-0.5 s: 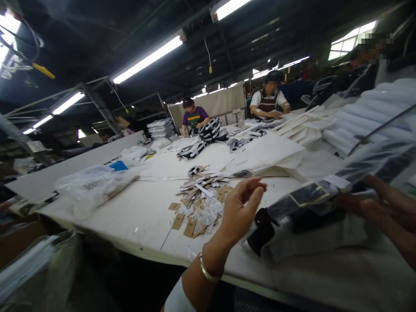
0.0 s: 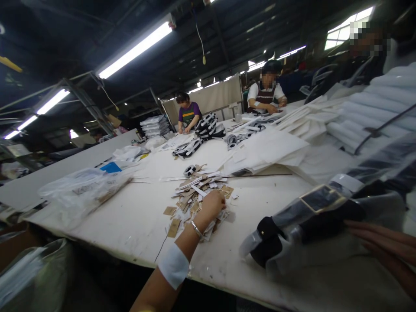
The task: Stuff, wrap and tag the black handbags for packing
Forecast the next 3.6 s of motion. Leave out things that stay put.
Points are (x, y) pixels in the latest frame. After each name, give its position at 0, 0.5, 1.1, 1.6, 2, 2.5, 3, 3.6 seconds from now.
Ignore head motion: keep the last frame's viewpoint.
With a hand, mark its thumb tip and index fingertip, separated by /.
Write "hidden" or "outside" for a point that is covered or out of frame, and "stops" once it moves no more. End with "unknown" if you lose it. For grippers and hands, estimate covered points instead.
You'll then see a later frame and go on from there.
black handbag in white wrapping: (332, 221) (332, 221) (332, 221) (332, 221) (350, 234) (373, 249) (361, 246) (358, 248)
brown paper hang tag: hidden (212, 190) (354, 263) (388, 305) (325, 263) (349, 275) (322, 230) (302, 222)
left hand: (230, 201)/(227, 197) (219, 159)/(218, 157) (386, 128)/(357, 128) (311, 206)/(297, 200) (322, 236)/(307, 223) (271, 193)/(268, 199) (292, 209)/(289, 197) (301, 210)/(292, 193)

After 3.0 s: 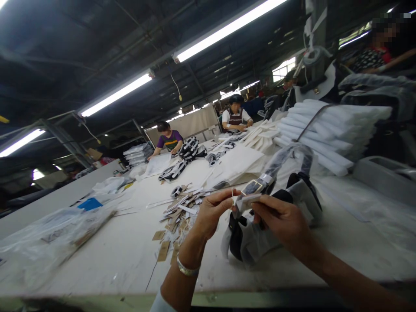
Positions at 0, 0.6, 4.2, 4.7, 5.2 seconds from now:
black handbag in white wrapping: (273, 212) (272, 214) hidden hidden (151, 208)
brown paper hang tag: (254, 208) (244, 206) hidden hidden hidden
black handbag with gold clasp: hidden hidden outside outside (341, 213)
right hand: (250, 205)/(246, 206) (245, 202)/(236, 196) outside unknown

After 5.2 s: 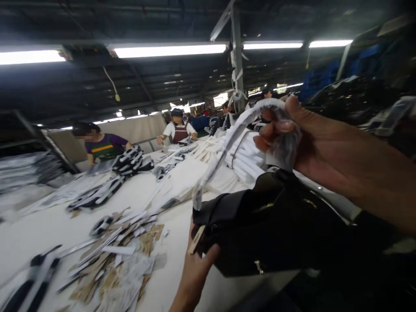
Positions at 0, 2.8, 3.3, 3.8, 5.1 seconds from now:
black handbag with gold clasp: (273, 225) hidden hidden (225, 239) (220, 244)
thin white protective sheet: hidden (192, 174) (203, 188) (197, 186) (212, 240)
right hand: (280, 100)/(274, 113) (209, 167)/(203, 169) (219, 185)/(215, 189) (213, 198)/(199, 196) (238, 256)/(220, 259)

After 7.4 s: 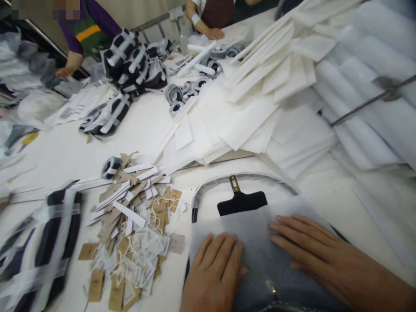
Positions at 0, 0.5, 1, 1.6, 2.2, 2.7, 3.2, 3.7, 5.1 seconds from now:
black handbag with gold clasp: (263, 260) (266, 273) (260, 267) (266, 268) (274, 269) (270, 269) (269, 267) (265, 267) (265, 271)
thin white protective sheet: (260, 256) (266, 279) (260, 269) (270, 274) (284, 285) (274, 298) (266, 291) (259, 287) (265, 297)
left hand: (241, 269)/(240, 246) (242, 264)/(239, 252) (237, 240)/(235, 225) outside/(273, 268) outside/(276, 279) outside/(275, 282) (227, 261)/(221, 245) (221, 266)/(211, 240) outside
right hand: (294, 263)/(271, 243) (293, 247)/(276, 239) unknown

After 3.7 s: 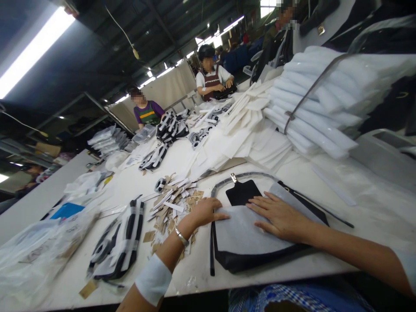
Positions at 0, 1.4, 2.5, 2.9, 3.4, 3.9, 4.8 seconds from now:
black handbag with gold clasp: (263, 227) (259, 225) (255, 209) (257, 216) (254, 210) (258, 219) (258, 221)
thin white protective sheet: (254, 227) (251, 226) (246, 198) (249, 205) (247, 200) (255, 214) (259, 222)
left hand: (229, 218)/(224, 209) (260, 261)/(261, 239) (240, 203)/(235, 199) (243, 210)/(236, 198) (246, 208)/(248, 205) (261, 246)/(257, 217) (262, 250)/(257, 219)
right hand: (256, 224)/(246, 207) (256, 213)/(251, 203) unknown

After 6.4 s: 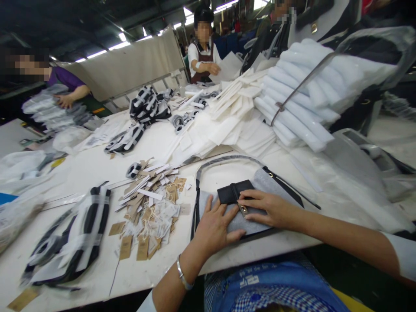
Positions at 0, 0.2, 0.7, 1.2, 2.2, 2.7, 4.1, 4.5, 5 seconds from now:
left hand: (245, 233)/(241, 206) (245, 233)/(240, 207) (241, 233)/(254, 222) (241, 234)/(252, 225) (243, 234)/(252, 227) (242, 236)/(251, 227) (242, 233)/(251, 227) (241, 224)/(248, 217) (245, 218)/(246, 218)
right hand: (249, 218)/(238, 204) (249, 219)/(238, 205) (248, 216)/(238, 207) (244, 210)/(243, 215) (244, 212)/(247, 216) (243, 211)/(247, 216) (242, 207)/(240, 209) (250, 223)/(238, 203) (250, 221)/(239, 207)

